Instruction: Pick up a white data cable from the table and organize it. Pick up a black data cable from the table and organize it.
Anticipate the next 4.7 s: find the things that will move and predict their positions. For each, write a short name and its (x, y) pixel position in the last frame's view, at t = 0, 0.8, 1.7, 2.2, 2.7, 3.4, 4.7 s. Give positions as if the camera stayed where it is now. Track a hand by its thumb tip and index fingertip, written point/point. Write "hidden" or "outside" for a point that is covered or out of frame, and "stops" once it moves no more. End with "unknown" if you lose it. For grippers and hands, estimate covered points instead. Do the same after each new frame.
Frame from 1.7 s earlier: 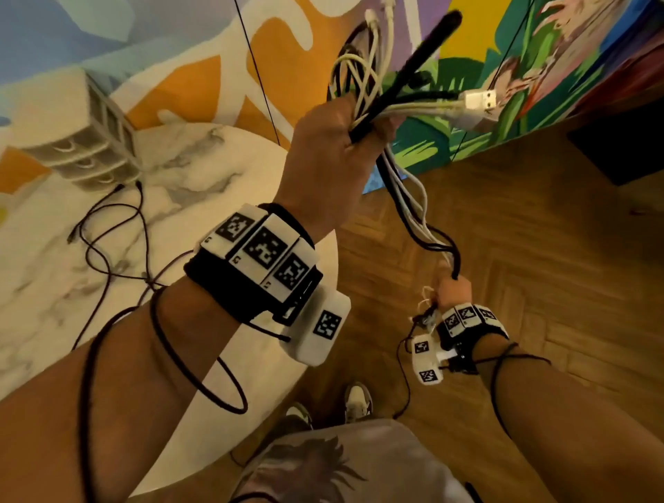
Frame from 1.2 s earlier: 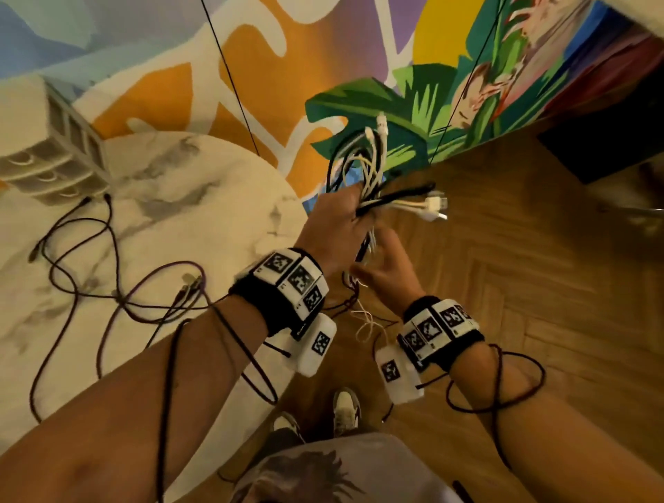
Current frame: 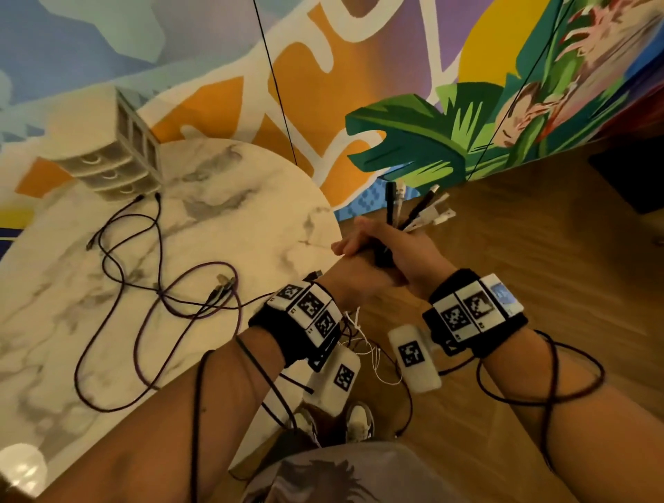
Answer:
bundle of black and white cables: (386, 249) (326, 291) (319, 290) (332, 312) (312, 310) (300, 317) (268, 314)
black data cable: (135, 285) (135, 285) (141, 290) (154, 288) (157, 293) (158, 298) (154, 352)
left hand: (396, 276)/(395, 255) (356, 224)/(348, 203) (250, 283)/(249, 269) (283, 310)/(279, 312) (285, 321)/(284, 328) (279, 305)/(282, 304) (244, 326)/(231, 337)
right hand: (356, 221)/(349, 253) (315, 251)/(312, 238) (293, 267)/(306, 284) (313, 290)/(297, 313) (291, 290)/(279, 308) (276, 327)/(271, 337) (236, 306)/(244, 344)

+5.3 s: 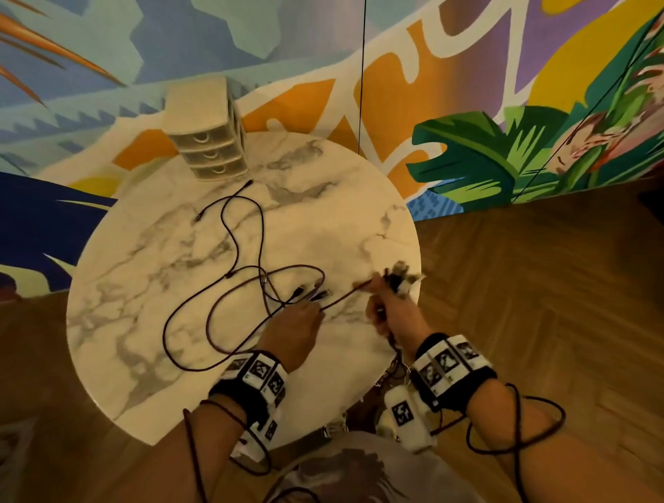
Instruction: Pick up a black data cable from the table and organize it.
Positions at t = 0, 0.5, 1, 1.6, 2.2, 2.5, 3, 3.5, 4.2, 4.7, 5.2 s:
bundle of black and white cables: (394, 296) (413, 294) (436, 280) (507, 283) (563, 296) (559, 266) (515, 233) (520, 205) (546, 216) (507, 214) (485, 216)
black data cable: (306, 311) (339, 300) (352, 282) (456, 262) (540, 337) hidden hidden hidden hidden hidden hidden
left hand: (322, 311)/(318, 313) (281, 309)/(281, 302) (314, 338)/(313, 362) (449, 270)/(449, 290) (534, 325)/(528, 293) (555, 275)/(567, 282) (565, 229)/(555, 244) (637, 173)/(590, 176) (575, 202)/(562, 246) (520, 220)/(509, 237) (496, 219)/(495, 234)
right hand: (376, 274)/(358, 289) (396, 268)/(391, 292) (430, 244)/(419, 267) (508, 242)/(475, 259) (552, 253)/(533, 286) (551, 233)/(515, 250) (456, 298)/(476, 312) (520, 346)/(523, 361) (554, 239)/(535, 231) (562, 165)/(530, 164) (490, 194)/(491, 190)

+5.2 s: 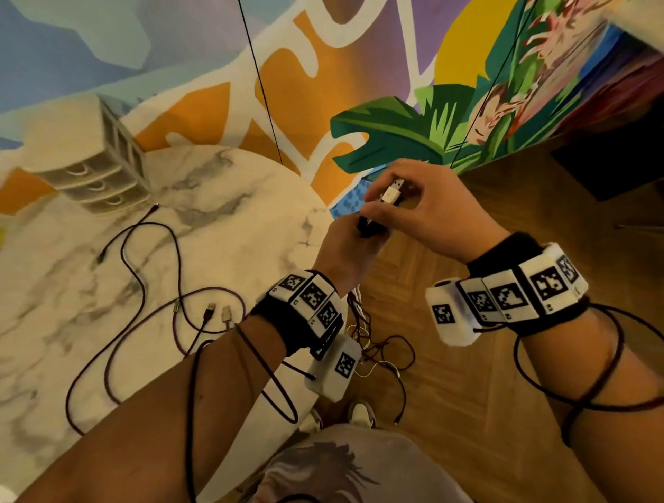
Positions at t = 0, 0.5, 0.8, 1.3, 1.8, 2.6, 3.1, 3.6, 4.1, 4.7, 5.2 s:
bundle of black and white cables: (370, 223) (366, 223) (366, 219) (365, 217) (364, 226) (351, 220) (355, 220) (351, 228) (354, 233) (333, 228) (328, 283)
dark purple braided cable: (140, 323) (140, 323) (140, 323) (140, 323) (140, 323) (140, 323) (140, 323) (140, 323) (140, 323) (140, 323) (125, 330)
left hand: (387, 221)/(389, 237) (381, 224)/(377, 243) (380, 218)/(371, 243) (379, 222)/(367, 241) (378, 229)/(373, 238) (370, 217)/(372, 221) (359, 216)/(358, 225) (371, 229)/(366, 217) (386, 234)/(379, 221) (351, 239)/(337, 213) (242, 343)/(249, 321)
right hand: (362, 204)/(366, 197) (355, 203)/(364, 204) (376, 169)/(375, 171) (367, 163)/(345, 166) (357, 172)/(341, 186) (340, 198)/(349, 204) (338, 208)/(341, 209) (329, 189)/(348, 222) (356, 152)/(315, 180) (318, 243)/(316, 248) (304, 283)/(317, 315)

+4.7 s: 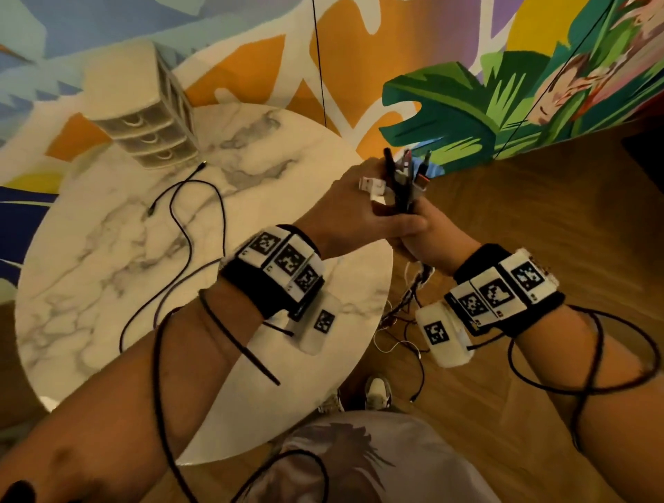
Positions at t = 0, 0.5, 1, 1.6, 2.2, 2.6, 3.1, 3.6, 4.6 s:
bundle of black and white cables: (403, 202) (382, 260) (360, 269) (376, 248) (434, 237) (382, 252) (370, 271) (378, 266) (352, 258)
dark purple braided cable: (182, 278) (176, 283) (270, 257) (293, 247) (312, 226) (288, 238) (288, 238) (275, 249) (313, 285)
left hand: (427, 215)/(411, 186) (283, 309)/(290, 288) (306, 301)/(308, 289) (327, 354)/(323, 343) (332, 270)/(324, 281) (360, 294)/(349, 302) (361, 239)/(366, 233) (365, 225)/(371, 204) (305, 259)/(298, 265)
right hand: (379, 217)/(380, 222) (355, 257)/(367, 291) (333, 258)/(326, 288) (350, 234)/(333, 254) (416, 220)/(407, 244) (355, 244)/(354, 273) (339, 281)/(342, 293) (345, 268)/(348, 294) (323, 248)/(315, 276)

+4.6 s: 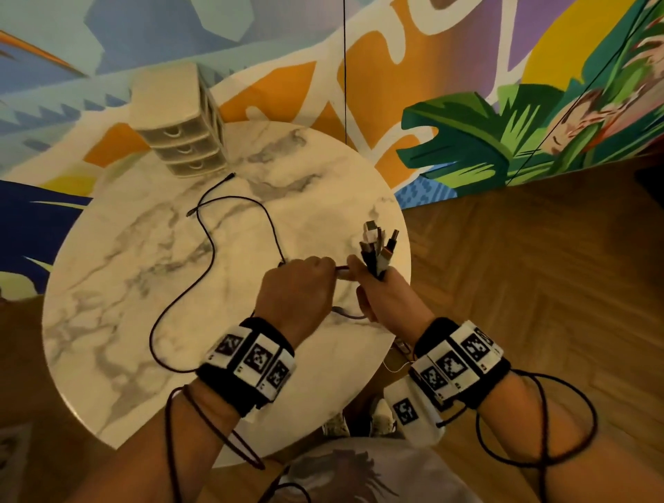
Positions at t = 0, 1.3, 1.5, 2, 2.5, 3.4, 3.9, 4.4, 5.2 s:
bundle of black and white cables: (378, 268) (529, 258) (581, 284) (642, 313) (653, 261) (553, 240) (602, 239) (607, 169) (558, 129)
dark purple braided cable: (342, 290) (361, 227) (476, 305) (528, 264) hidden hidden hidden hidden hidden
left hand: (332, 266)/(325, 272) (328, 299)/(328, 330) (388, 378)/(373, 389) (479, 303)/(470, 315) (627, 302)/(650, 301) (616, 235)/(555, 238) (628, 245)/(590, 255) outside outside
right hand: (351, 257)/(341, 283) (534, 219)/(495, 231) (587, 240)/(544, 252) (650, 267)/(589, 272) (633, 209)/(581, 234) (519, 322)/(531, 337) (538, 259)/(560, 266) (507, 333)/(505, 346) (545, 380)/(541, 376)

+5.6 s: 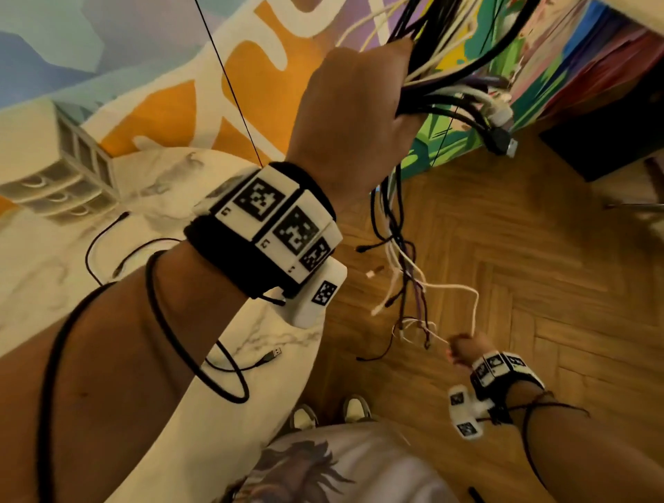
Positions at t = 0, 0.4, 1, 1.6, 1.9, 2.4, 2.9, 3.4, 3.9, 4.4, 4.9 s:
bundle of black and white cables: (410, 124) (415, 125) (419, 148) (357, 211) (383, 228) (374, 228) (346, 343) (329, 314) (326, 333) (305, 317) (307, 303)
black data cable: (166, 240) (166, 240) (166, 240) (166, 240) (166, 240) (166, 240) (166, 240) (166, 240) (129, 323) (84, 356) (39, 406)
left hand: (435, 79)/(425, 76) (444, 96)/(430, 87) (392, 135)/(391, 152) (388, 202)/(389, 214) (390, 268)/(390, 234) (326, 248)/(330, 250) (375, 254)/(371, 244) (273, 283)/(274, 283) (271, 354)/(269, 350) (286, 304)/(291, 300) (289, 286)/(292, 277)
right hand: (455, 343)/(450, 351) (432, 327)/(435, 331) (400, 220)/(409, 244) (373, 234)/(358, 213) (337, 204)/(355, 243) (339, 198)/(367, 235) (329, 284)/(317, 284) (301, 310)/(313, 326) (303, 331)/(298, 361) (278, 320)/(272, 346) (278, 304)/(273, 324)

